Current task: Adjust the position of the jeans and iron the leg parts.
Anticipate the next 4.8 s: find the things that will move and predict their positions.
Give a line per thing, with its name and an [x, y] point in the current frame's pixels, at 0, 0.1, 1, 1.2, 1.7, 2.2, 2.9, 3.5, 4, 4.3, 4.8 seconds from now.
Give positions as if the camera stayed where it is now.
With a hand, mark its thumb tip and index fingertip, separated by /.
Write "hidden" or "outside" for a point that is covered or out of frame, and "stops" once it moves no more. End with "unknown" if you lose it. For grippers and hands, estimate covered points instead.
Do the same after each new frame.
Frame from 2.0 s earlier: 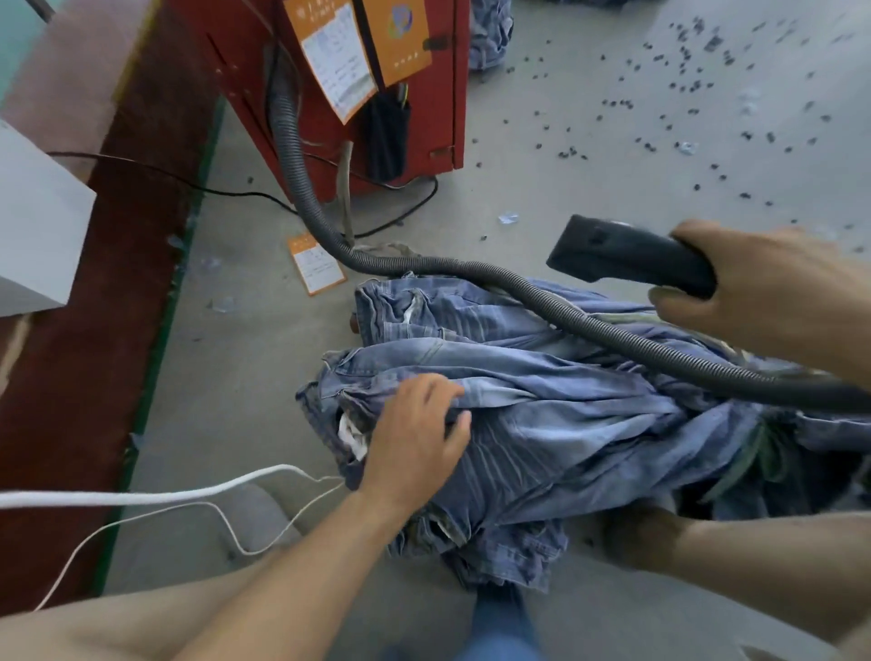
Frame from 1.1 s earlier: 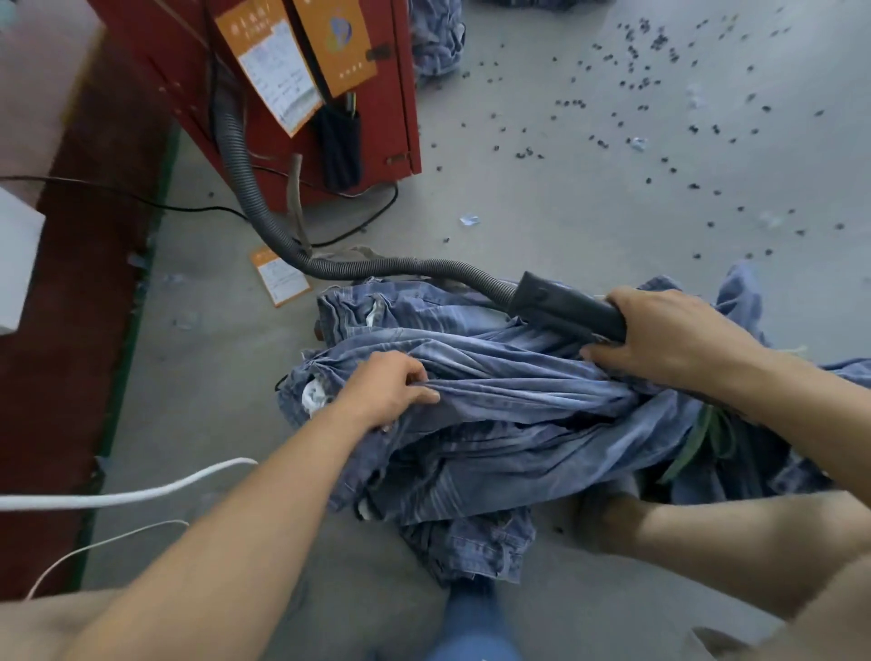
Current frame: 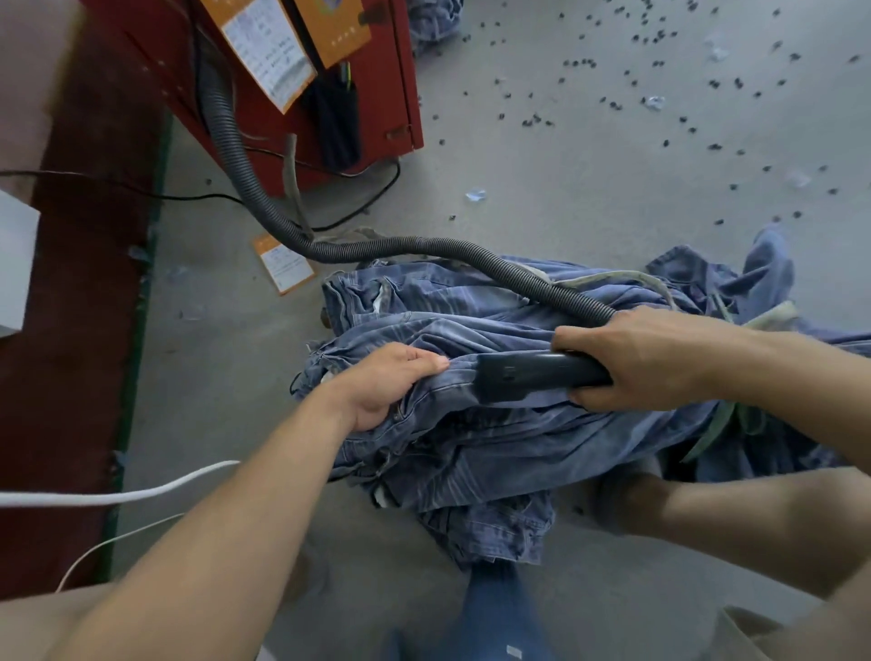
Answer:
black handheld nozzle with hose: [542, 373] [525, 374] [493, 386] [555, 327] [544, 258] [524, 313] [463, 332] [431, 379] [408, 375] [459, 354] [475, 348]
faded blue jeans: [497, 409] [498, 416] [504, 428] [510, 406] [510, 402] [511, 417] [487, 408] [479, 417] stops
left hand: [443, 362]/[455, 372] [443, 366]/[458, 378] [456, 369]/[473, 373] [455, 361]/[475, 373] [362, 322]/[372, 310] [390, 484]/[356, 500] [296, 404]/[305, 389] [276, 391]/[293, 374] stops
right hand: [570, 391]/[577, 361] [553, 392]/[555, 360] [538, 403]/[526, 370] [594, 353]/[571, 321] [569, 298]/[568, 262] [550, 343]/[539, 305] [494, 351]/[489, 323] [463, 384]/[450, 364] [444, 382]/[426, 365] [495, 361]/[479, 339] [510, 361]/[497, 336]

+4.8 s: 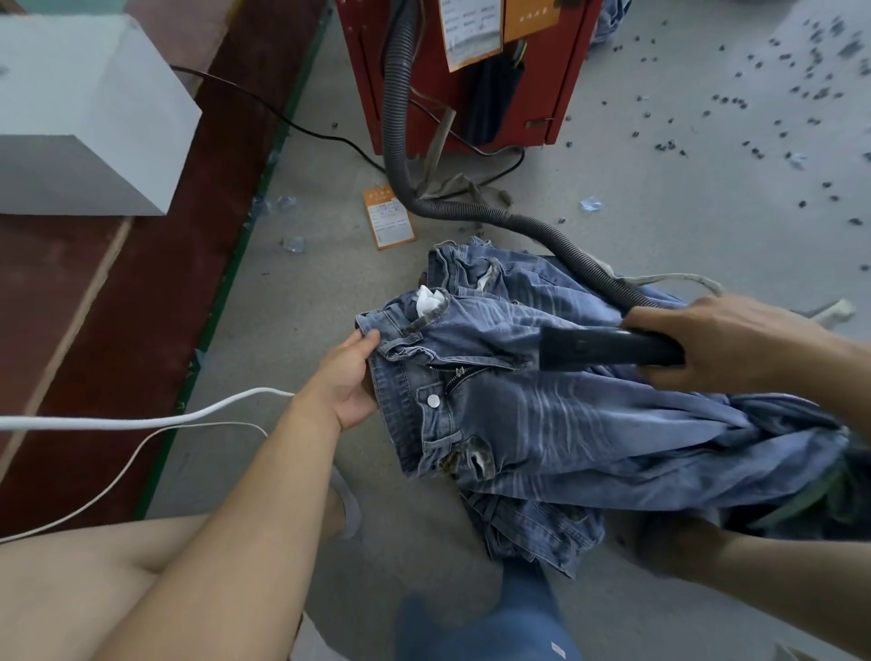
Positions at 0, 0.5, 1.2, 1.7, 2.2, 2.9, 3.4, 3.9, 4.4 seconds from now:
black handheld nozzle with hose: [610, 348] [646, 307] [629, 337] [627, 336] [624, 337] hidden hidden hidden [607, 305]
faded blue jeans: [578, 412] [583, 412] [586, 418] [584, 417] [590, 419] hidden hidden hidden [614, 416]
left hand: [383, 336]/[401, 329] [379, 342]/[385, 349] [451, 389]/[447, 402] [415, 399]/[416, 412] [430, 393]/[420, 398] unknown
right hand: [644, 370]/[639, 342] [679, 341]/[661, 283] [661, 376]/[653, 338] [659, 370]/[651, 338] [655, 372]/[652, 339] unknown

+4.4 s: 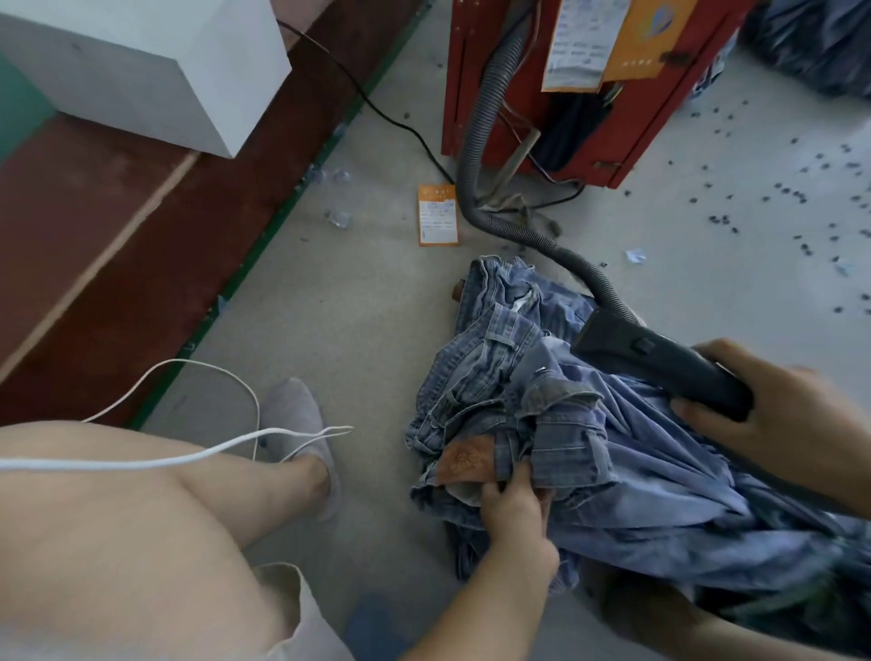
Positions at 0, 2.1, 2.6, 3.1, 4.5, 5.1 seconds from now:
black handheld nozzle with hose: [660, 361] [803, 358] outside [815, 170] [663, 347] [696, 394]
faded blue jeans: [626, 470] [675, 464] [703, 462] [670, 465] [635, 460] [621, 469]
left hand: [531, 457]/[512, 454] [574, 368]/[538, 345] [630, 411]/[600, 356] [675, 504]/[707, 500] [548, 431]/[575, 378] [534, 351]/[529, 361]
right hand: [682, 424]/[684, 373] [813, 416]/[826, 386] outside [837, 212]/[858, 177] [661, 393]/[679, 387] [698, 447]/[710, 419]

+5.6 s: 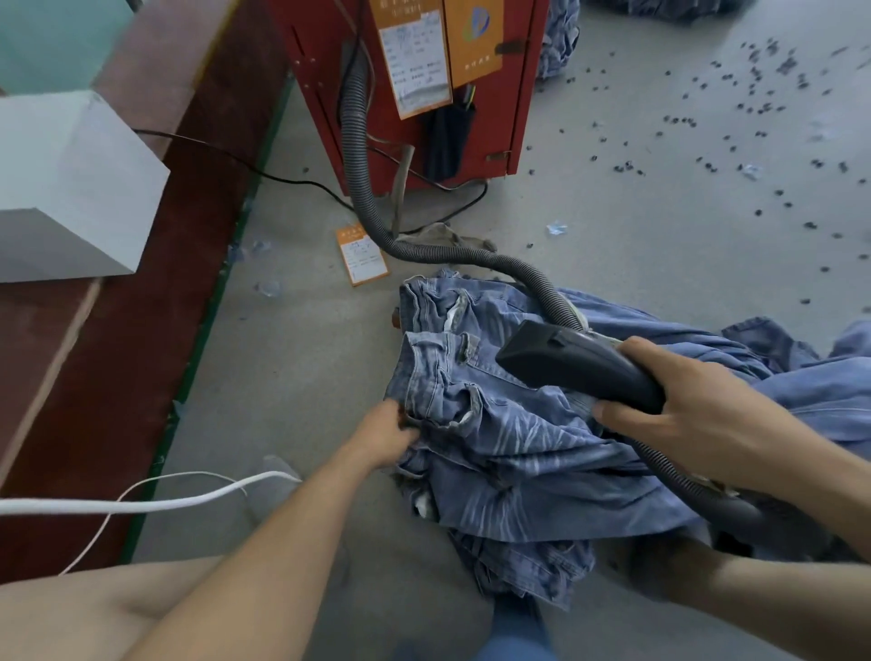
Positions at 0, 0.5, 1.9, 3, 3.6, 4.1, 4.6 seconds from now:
black handheld nozzle with hose: [581, 364] [595, 368] [555, 311] [580, 326] [593, 303] [601, 305] [636, 299]
faded blue jeans: [572, 436] [581, 435] [565, 436] [563, 437] [572, 442] [572, 436] [595, 433]
left hand: [418, 433]/[410, 412] [445, 332]/[455, 329] [485, 375]/[490, 344] [508, 368]/[498, 345] [519, 368]/[509, 353] [508, 375]/[509, 338] [526, 363]/[510, 337]
right hand: [592, 407]/[601, 383] [612, 414]/[611, 381] [567, 347]/[577, 339] [598, 371]/[610, 353] [600, 339]/[631, 328] [616, 349]/[635, 333] [652, 342]/[667, 329]

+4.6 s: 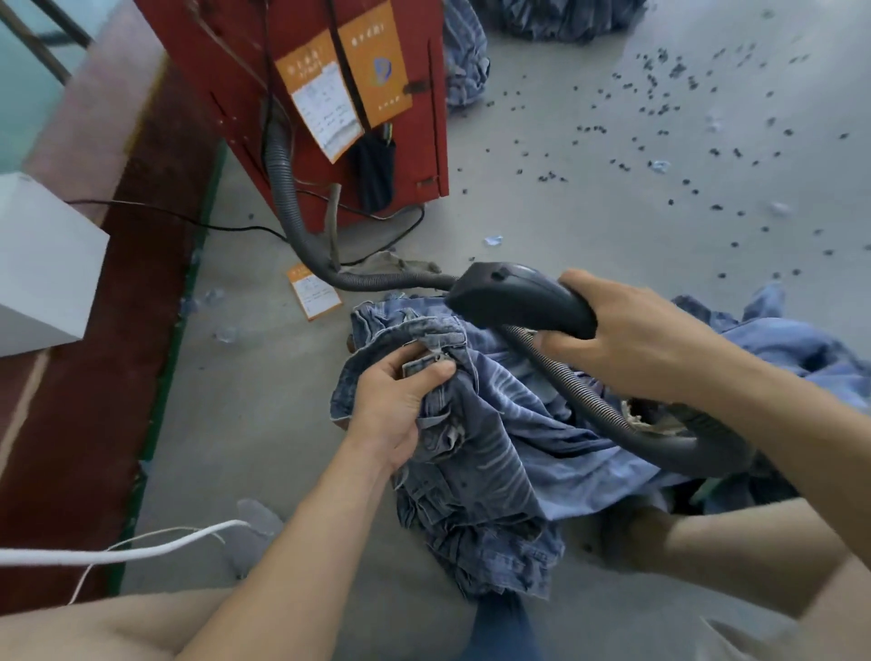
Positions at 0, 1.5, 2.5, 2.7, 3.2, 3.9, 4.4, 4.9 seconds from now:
black handheld nozzle with hose: [521, 298] [550, 404] [521, 356] [543, 397] [510, 365] [521, 356] [519, 304] [507, 327]
faded blue jeans: [524, 423] [552, 442] [559, 435] [563, 442] [558, 436] [520, 430] [515, 419] [519, 420]
left hand: [454, 369]/[440, 347] [400, 365]/[432, 395] [415, 362]/[442, 384] [411, 357]/[443, 379] [416, 352]/[445, 377] [379, 404]/[408, 364] [401, 372]/[437, 362] [392, 322]/[447, 336]
right hand: [537, 334]/[552, 320] [571, 433]/[579, 412] [538, 392]/[547, 367] [571, 424]/[569, 396] [525, 395]/[535, 375] [538, 396]/[546, 371] [526, 339]/[543, 334] [521, 368]/[539, 351]

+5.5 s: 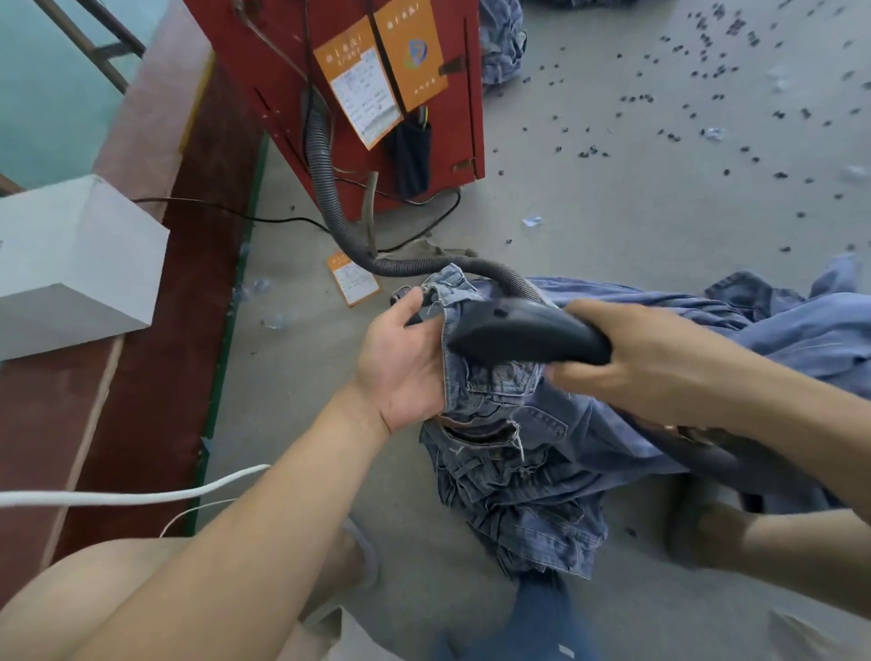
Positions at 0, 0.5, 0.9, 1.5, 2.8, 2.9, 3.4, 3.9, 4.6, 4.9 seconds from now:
black handheld nozzle with hose: [528, 334] [537, 266] [543, 262] [571, 286] [580, 272] [610, 244] [625, 253] [576, 281] [582, 273] [622, 232]
faded blue jeans: [572, 409] [563, 395] [566, 397] [566, 398] [564, 382] [565, 380] [565, 378] [566, 385] [558, 389] [558, 387]
left hand: [436, 289]/[502, 303] [426, 274]/[519, 304] [501, 396]/[529, 338] [492, 376]/[521, 323] [513, 301]/[512, 283] [514, 304]/[513, 285] [512, 316]/[506, 281] [510, 331]/[511, 293] [502, 337]/[513, 305] [495, 336]/[506, 298]
right hand: [545, 363]/[556, 344] [553, 301]/[561, 295] [558, 299]/[570, 288] [587, 323]/[595, 312] [583, 312]/[600, 305] [608, 277]/[623, 278] [626, 291]/[646, 288] [580, 316]/[601, 309] [591, 306]/[608, 300] [619, 264]/[630, 265]

